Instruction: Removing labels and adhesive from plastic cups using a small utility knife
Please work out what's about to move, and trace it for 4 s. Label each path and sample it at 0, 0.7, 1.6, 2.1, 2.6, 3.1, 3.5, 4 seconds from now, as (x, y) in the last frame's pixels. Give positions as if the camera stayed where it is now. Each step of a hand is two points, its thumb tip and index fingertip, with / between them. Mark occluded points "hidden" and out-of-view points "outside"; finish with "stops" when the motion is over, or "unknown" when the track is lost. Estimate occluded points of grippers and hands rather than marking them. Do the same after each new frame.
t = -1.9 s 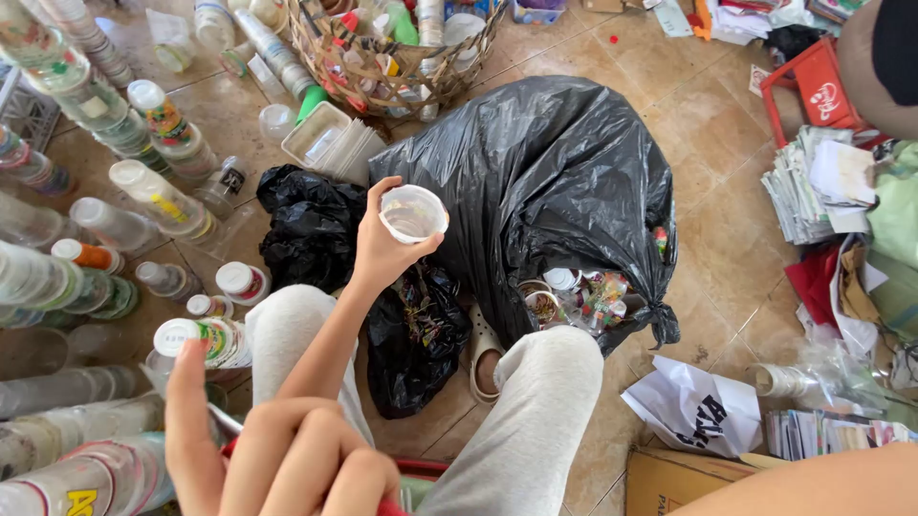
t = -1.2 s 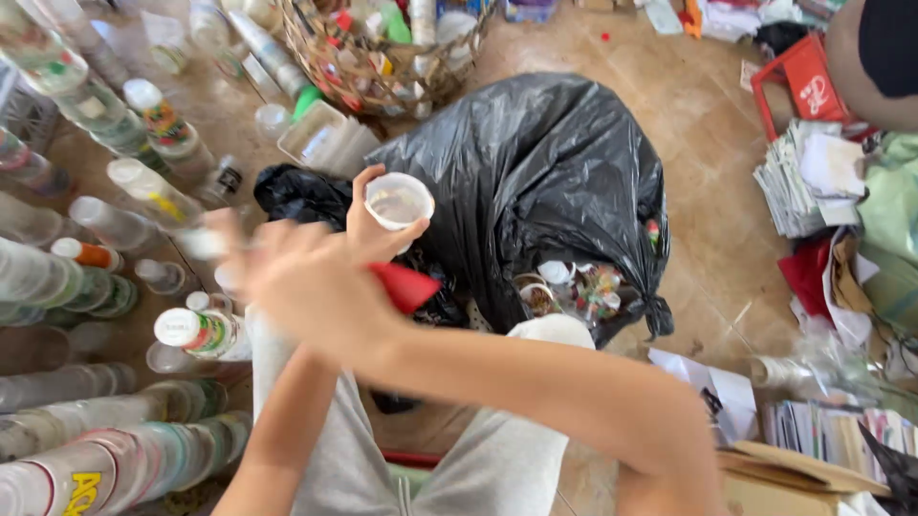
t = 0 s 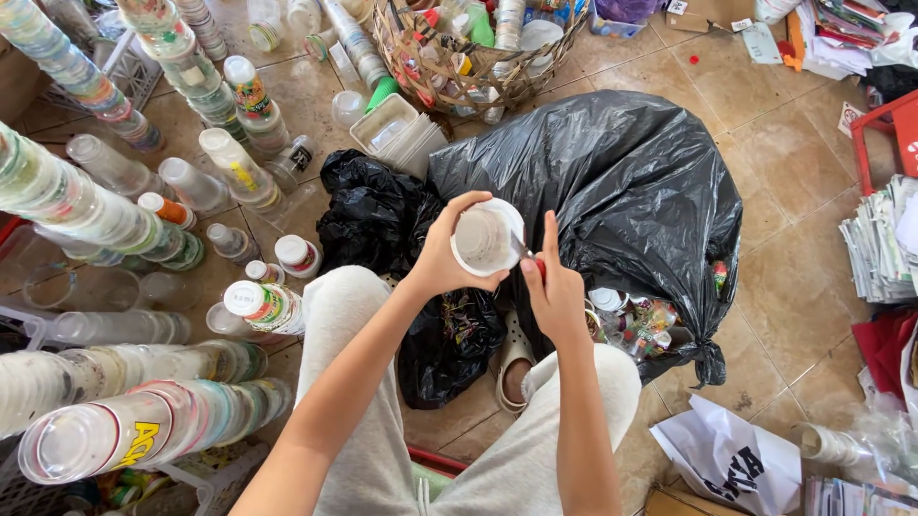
white plastic cup with brown label: (486, 238) (485, 238) (471, 228) (476, 234) (469, 266) (467, 273) (468, 270) (474, 250)
red utility knife: (536, 265) (528, 271) (550, 271) (526, 278) (515, 276) (514, 277) (518, 278) (560, 259)
left hand: (505, 276)/(484, 194) (489, 275)/(490, 200) (486, 271)/(474, 185) (491, 260)/(477, 185) (485, 245)/(484, 202) (482, 236)/(488, 220) (483, 236)/(485, 223) (483, 260)/(479, 190)
right hand: (527, 264)/(551, 216) (517, 271)/(544, 221) (545, 270)/(577, 220) (517, 282)/(526, 238) (511, 284)/(503, 256) (518, 284)/(505, 255) (522, 285)/(507, 254) (563, 265)/(553, 234)

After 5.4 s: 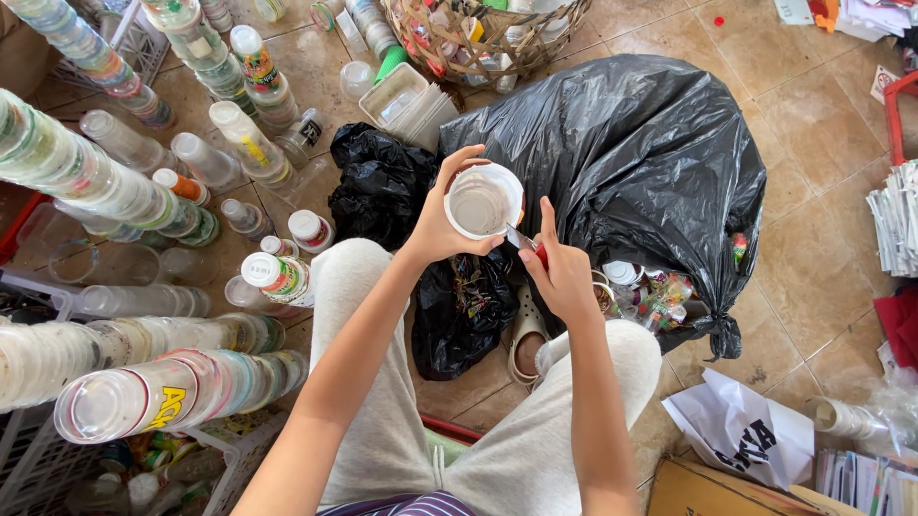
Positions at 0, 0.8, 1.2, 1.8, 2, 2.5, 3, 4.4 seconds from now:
white plastic cup with brown label: (482, 202) (488, 200) (487, 193) (495, 203) (492, 201) (489, 203) (500, 220) (511, 217)
red utility knife: (535, 251) (539, 244) (534, 234) (542, 241) (541, 244) (535, 243) (575, 233) (560, 243)
left hand: (504, 239)/(477, 148) (512, 237)/(481, 148) (510, 233)/(481, 139) (509, 244)/(496, 151) (508, 242)/(493, 149) (504, 242)/(491, 145) (508, 266)/(510, 165) (511, 257)/(530, 177)
right hand: (527, 253)/(549, 201) (531, 243)/(573, 195) (531, 236)/(562, 189) (535, 243)/(570, 197) (532, 247)/(564, 201) (539, 244)/(575, 195) (578, 223)/(627, 189) (533, 236)/(566, 198)

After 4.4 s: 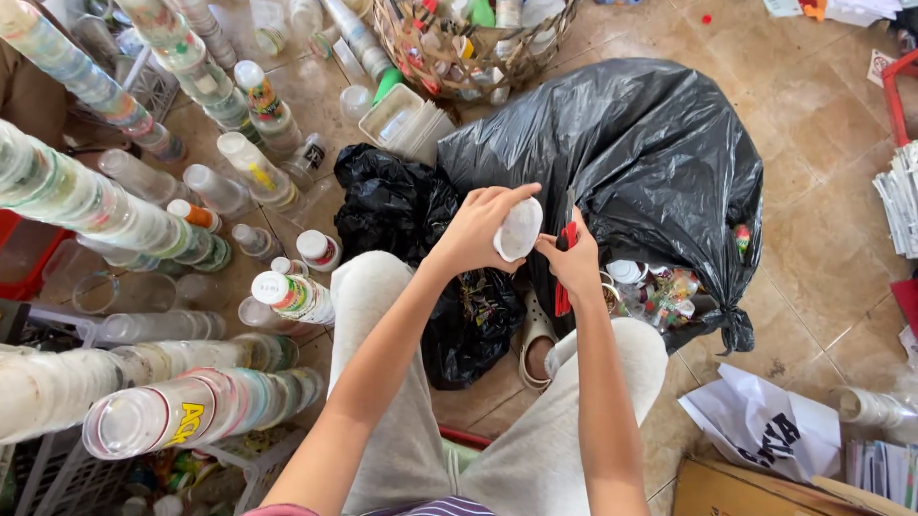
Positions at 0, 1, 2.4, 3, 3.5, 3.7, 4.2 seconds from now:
white plastic cup with brown label: (516, 229) (519, 243) (519, 264) (517, 263) (522, 251) (518, 250) (513, 251)
red utility knife: (567, 251) (585, 256) (593, 254) (590, 250) (594, 239) (585, 235) (569, 234)
left hand: (520, 268)/(532, 190) (528, 278)/(527, 209) (521, 294)/(536, 226) (520, 278)/(532, 237) (530, 269)/(543, 216) (527, 271)/(535, 218) (525, 276)/(531, 223)
right hand: (540, 247)/(569, 207) (547, 249)/(563, 220) (550, 238)/(566, 219) (555, 243)/(569, 216) (558, 232)/(577, 204) (548, 229)/(570, 205) (544, 227)/(565, 215)

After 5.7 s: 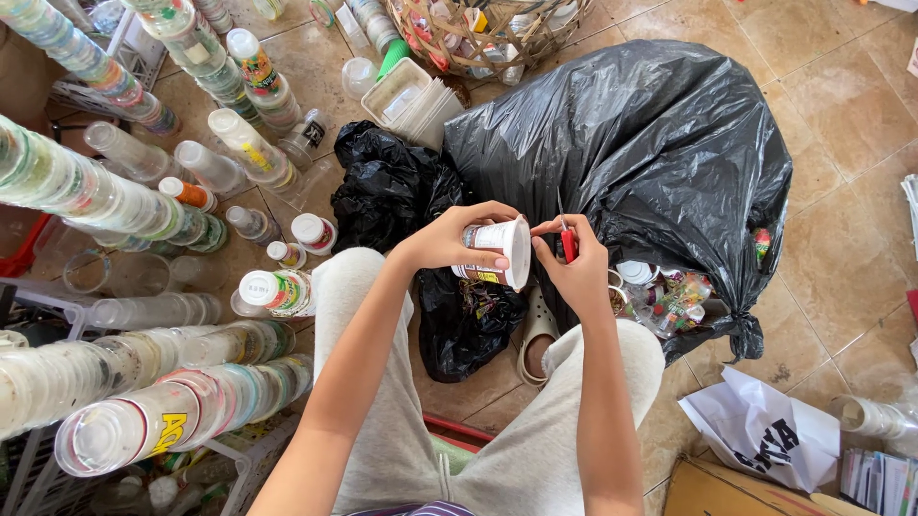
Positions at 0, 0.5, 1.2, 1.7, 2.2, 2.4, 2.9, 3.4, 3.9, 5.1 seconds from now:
white plastic cup with brown label: (495, 252) (496, 258) (505, 258) (505, 258) (495, 246) (495, 243) (488, 258) (481, 269) (487, 266) (499, 224)
red utility knife: (568, 247) (564, 242) (569, 240) (569, 240) (554, 235) (556, 237) (562, 244) (566, 251) (584, 239) (567, 226)
left hand: (504, 267)/(517, 216) (512, 271)/(521, 221) (520, 268)/(527, 229) (521, 265)/(526, 233) (515, 251)/(517, 223) (513, 239)/(516, 224) (505, 238)/(517, 229) (495, 248)/(507, 252) (495, 250)/(514, 236) (486, 254)/(505, 177)
right hand: (535, 238)/(550, 232) (538, 243)/(550, 232) (545, 242)/(556, 230) (545, 242)/(554, 230) (538, 234)/(547, 232) (540, 234)/(551, 234) (541, 234)/(552, 240) (542, 235)/(556, 246) (554, 235)/(572, 232) (544, 208)/(555, 208)

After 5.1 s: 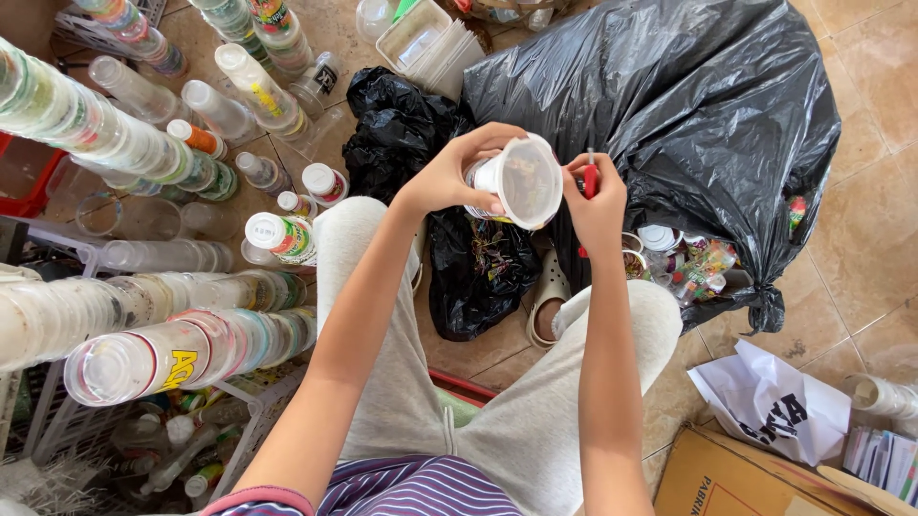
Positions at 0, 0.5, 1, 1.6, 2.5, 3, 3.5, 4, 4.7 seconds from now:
white plastic cup with brown label: (516, 183) (516, 217) (509, 226) (529, 181) (540, 193) (536, 199) (538, 200) (539, 182) (528, 194)
red utility knife: (588, 189) (603, 203) (585, 209) (610, 206) (605, 216) (605, 216) (615, 212) (620, 214) (576, 199)
left hand: (502, 215)/(525, 132) (516, 231)/(543, 177) (520, 223)/(533, 198) (531, 222)/(534, 127) (539, 220)/(555, 148) (539, 214)/(556, 157) (537, 217)/(557, 164) (537, 223)/(545, 142) (521, 132)/(550, 184)
right hand: (564, 170)/(575, 170) (555, 183)/(585, 184) (552, 196)/(568, 198) (570, 191)/(584, 178) (575, 190)/(581, 191) (576, 198)/(582, 200) (575, 201)/(591, 193) (586, 192)/(607, 191) (571, 197)/(575, 155)

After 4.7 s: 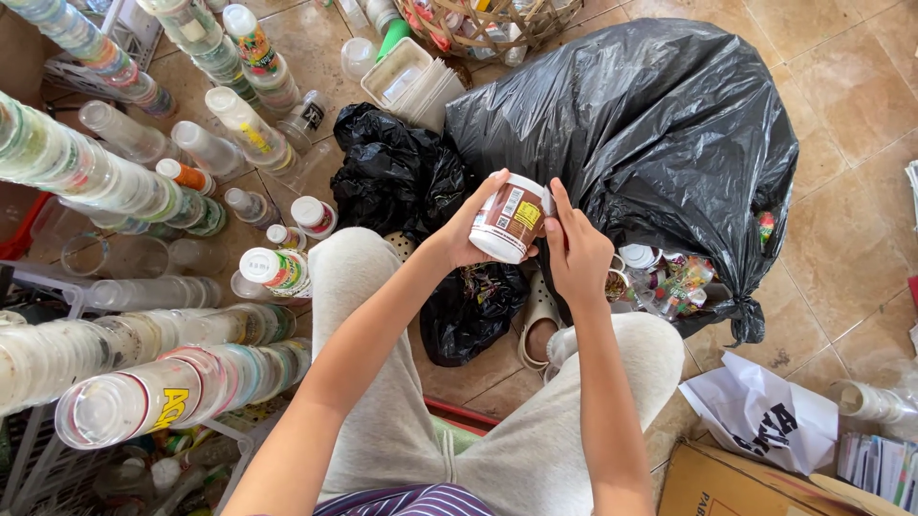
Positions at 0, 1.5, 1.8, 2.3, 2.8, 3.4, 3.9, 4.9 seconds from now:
red utility knife: (556, 222) (560, 215) (570, 212) (562, 218) (563, 220) (558, 221) (558, 224) (590, 275)
left hand: (502, 161)/(532, 208) (513, 162)/(542, 221) (506, 172)/(543, 213) (505, 171)/(547, 204) (505, 166)/(549, 208) (513, 169)/(544, 213) (515, 170)/(543, 215) (526, 263)/(525, 179)
right hand: (551, 221)/(553, 181) (564, 227)/(555, 188) (574, 221)/(567, 184) (566, 230)/(561, 190) (567, 231)/(563, 190) (562, 233)/(559, 195) (563, 233)/(555, 198) (590, 217)/(574, 206)

